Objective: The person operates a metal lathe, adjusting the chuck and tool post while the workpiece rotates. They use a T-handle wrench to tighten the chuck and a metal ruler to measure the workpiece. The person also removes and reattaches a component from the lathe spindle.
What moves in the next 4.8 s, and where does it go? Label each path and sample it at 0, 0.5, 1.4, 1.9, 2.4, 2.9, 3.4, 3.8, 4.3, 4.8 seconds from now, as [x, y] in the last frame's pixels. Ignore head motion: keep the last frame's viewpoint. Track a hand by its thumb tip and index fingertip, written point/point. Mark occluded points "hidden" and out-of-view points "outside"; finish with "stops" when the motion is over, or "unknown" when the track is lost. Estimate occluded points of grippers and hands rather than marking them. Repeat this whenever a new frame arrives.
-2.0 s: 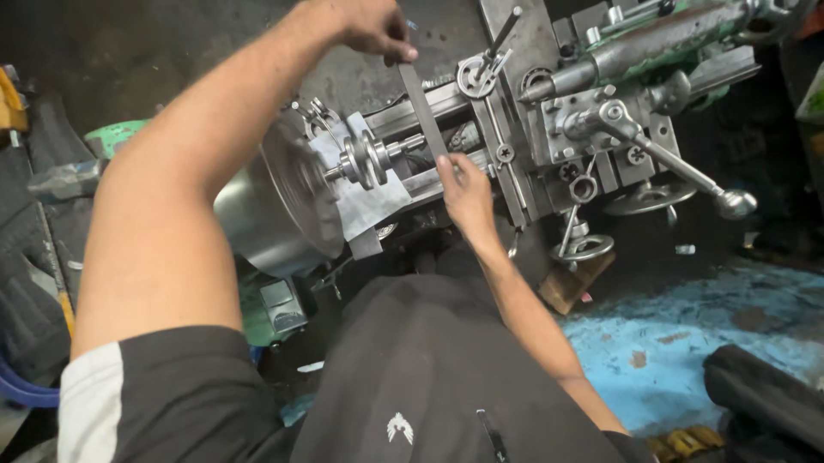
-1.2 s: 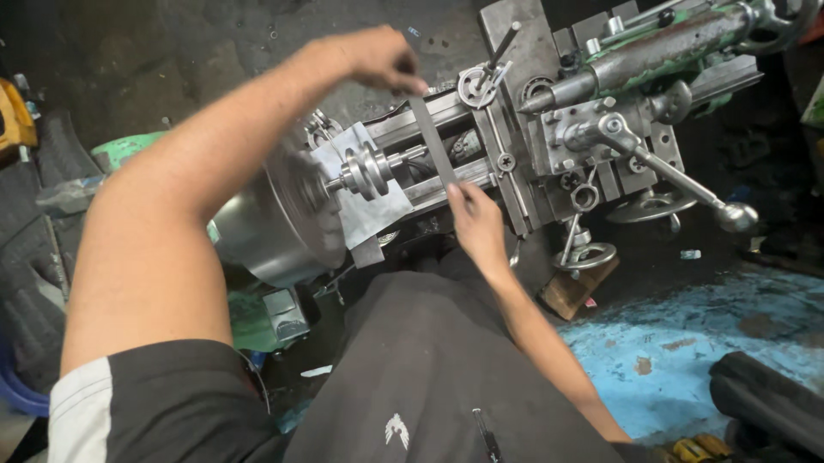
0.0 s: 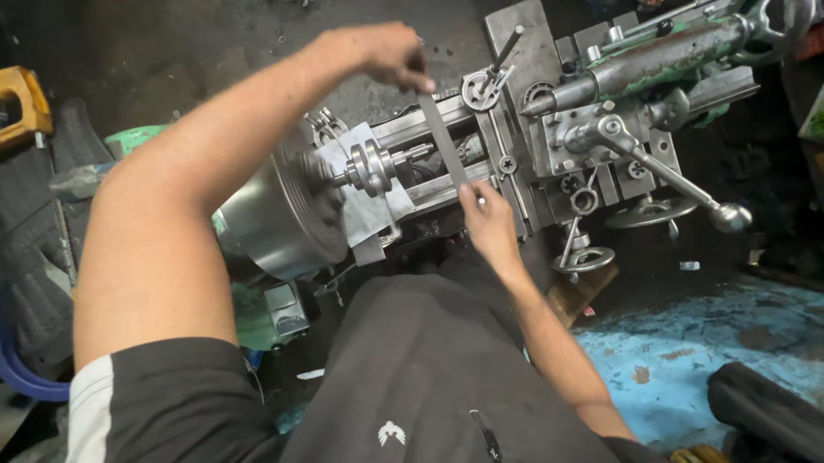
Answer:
flat metal file: [443, 141] [433, 139] [463, 119] [456, 269] [420, 276] hidden hidden hidden hidden hidden
left hand: [440, 94]/[416, 88] [433, 98]/[413, 92] [473, 44]/[463, 9] [332, 334]/[301, 326] [318, 314]/[266, 317] [313, 312]/[265, 333] [318, 307]/[258, 318] [318, 301]/[263, 310] stops
right hand: [462, 183]/[461, 186] [451, 185]/[451, 189] [472, 177]/[472, 179] [479, 300]/[495, 299] [427, 225]/[439, 228] [416, 217]/[425, 220] [457, 294]/[456, 290] [594, 205]/[601, 198] [572, 200]/[599, 184] [615, 170]/[629, 154]

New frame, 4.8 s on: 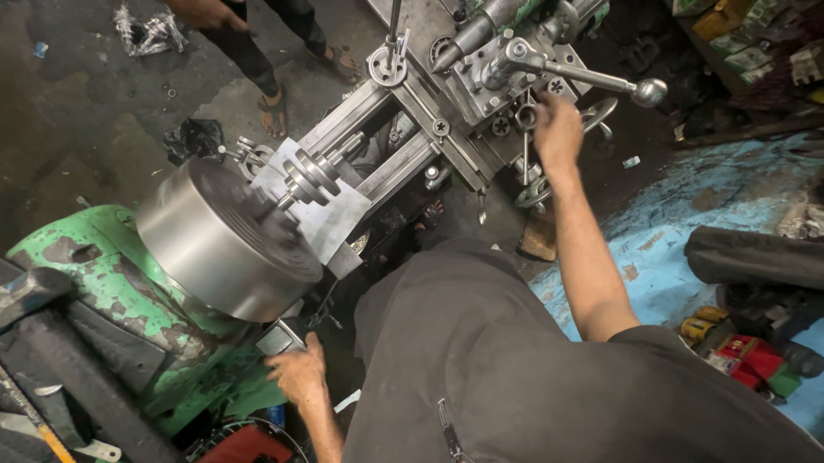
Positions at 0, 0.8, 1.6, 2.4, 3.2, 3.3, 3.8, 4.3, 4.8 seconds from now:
small metal bearing ring: hidden [440, 165] [370, 124] [370, 128] [442, 187] [505, 162] [478, 158] [451, 155] [424, 152]
right hand: [534, 96]/[541, 77] [449, 181]/[437, 152] [373, 139]/[356, 113] [378, 139]/[362, 115] [456, 200]/[440, 177] [507, 176]/[494, 145] [530, 105]/[532, 82] [489, 139]/[504, 118] [426, 166]/[419, 138]

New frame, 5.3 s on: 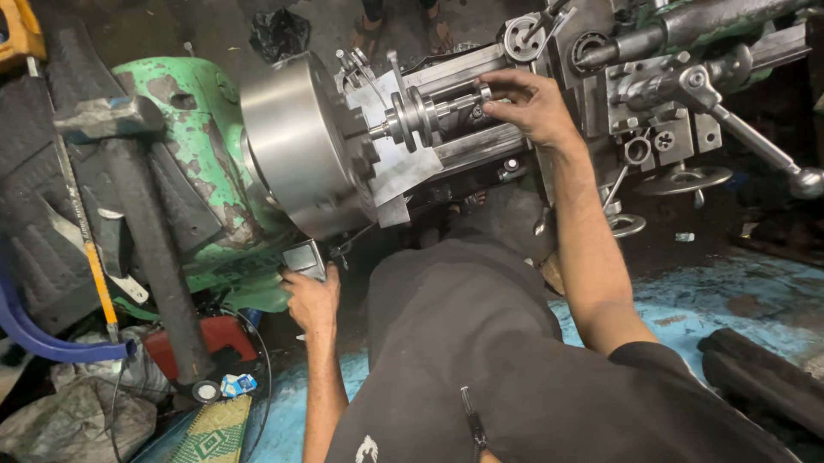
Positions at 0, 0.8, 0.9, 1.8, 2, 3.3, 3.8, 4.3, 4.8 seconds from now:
small metal bearing ring: [484, 94] [479, 96] [479, 94] [481, 97] [480, 98] [479, 96] [477, 113] hidden hidden
right hand: [487, 109]/[484, 78] [484, 104]/[480, 79] [484, 88]/[481, 96] [510, 66]/[498, 107] [489, 85]/[482, 103] [488, 87]/[474, 76] [481, 107]/[473, 116] [453, 150]/[444, 133] [473, 186]/[461, 165]

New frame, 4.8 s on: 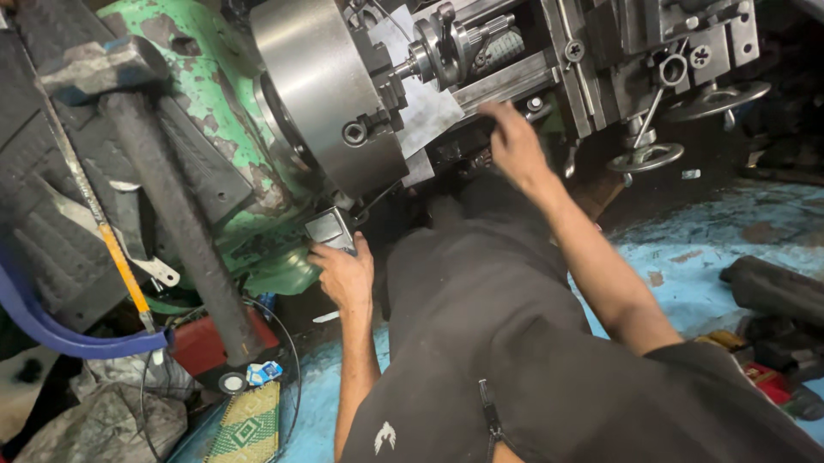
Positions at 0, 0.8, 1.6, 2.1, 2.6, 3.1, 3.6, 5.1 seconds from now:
T-handle chuck wrench: hidden hidden hidden hidden [416, 238] [378, 193] [369, 163] [359, 125]
left hand: [359, 233]/[305, 240] [341, 250]/[279, 253] [358, 226]/[320, 226] [358, 203]/[338, 181] [422, 246]/[420, 252] [379, 199]/[379, 196] [386, 132]/[360, 153] [359, 121]/[346, 104]
right hand: [496, 130]/[481, 107] [449, 180]/[444, 161] [515, 63]/[496, 69] [476, 170]/[467, 173] [497, 139]/[488, 139] [476, 147]/[467, 149] [537, 51]/[534, 43] outside

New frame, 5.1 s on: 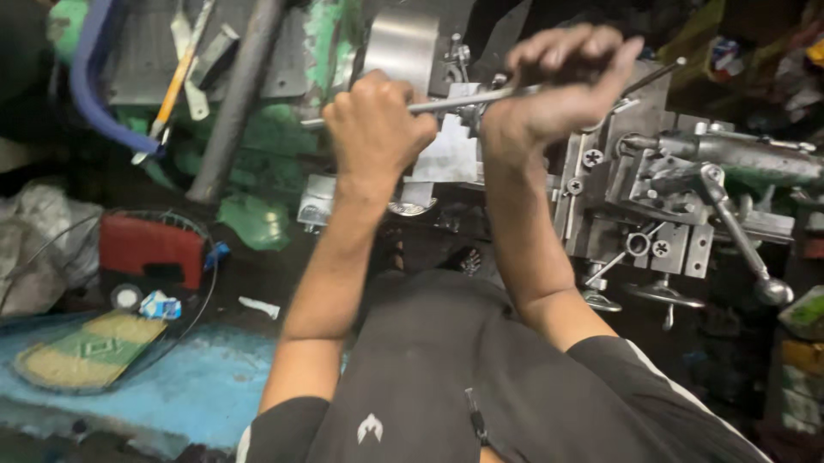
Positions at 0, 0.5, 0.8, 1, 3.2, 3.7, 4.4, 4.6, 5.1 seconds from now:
T-handle chuck wrench: [406, 109] [382, 200] [370, 263] [368, 186] hidden outside outside outside outside
round steel lathe chuck: [400, 62] [402, 65] [397, 100] stops
left hand: [407, 105]/[406, 92] [382, 205]/[378, 221] [395, 248]/[378, 261] [387, 167]/[367, 191] unknown
right hand: [652, 57]/[593, 56] [329, 59]/[310, 59] [479, 141]/[466, 140] [545, 128]/[527, 129] unknown

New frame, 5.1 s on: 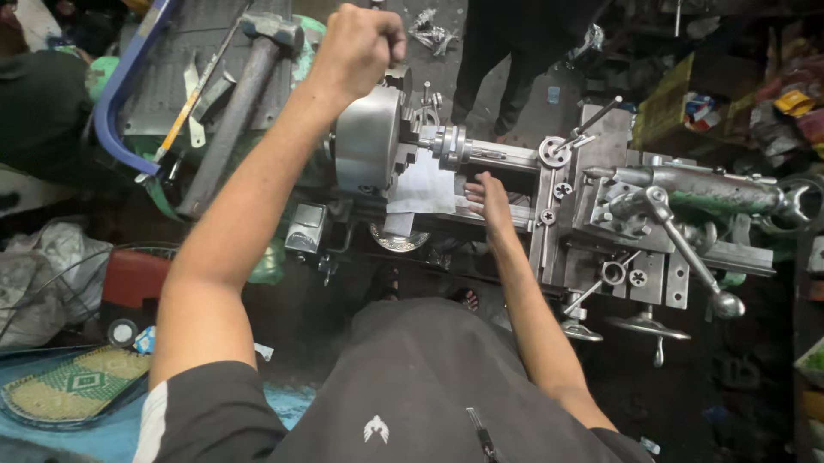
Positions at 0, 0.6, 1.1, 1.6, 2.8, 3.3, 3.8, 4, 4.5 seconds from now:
steel crankshaft with connecting rod: [451, 144] [451, 144] [451, 145] [486, 164] [448, 230] [456, 243] [466, 251] [477, 249] [483, 261]
T-handle chuck wrench: [384, 39] [375, 16] [383, 16] [390, 16] [378, 70] stops
left hand: [376, 38]/[396, 51] [379, 46]/outside unknown
right hand: [483, 170]/[472, 171] [460, 204]/[454, 201] [484, 137]/[454, 141] [516, 146]/[476, 144] [628, 253]/[599, 280] [502, 245]/[498, 232] [504, 254]/[508, 217] [493, 263]/[486, 220] [488, 242]/[477, 237]

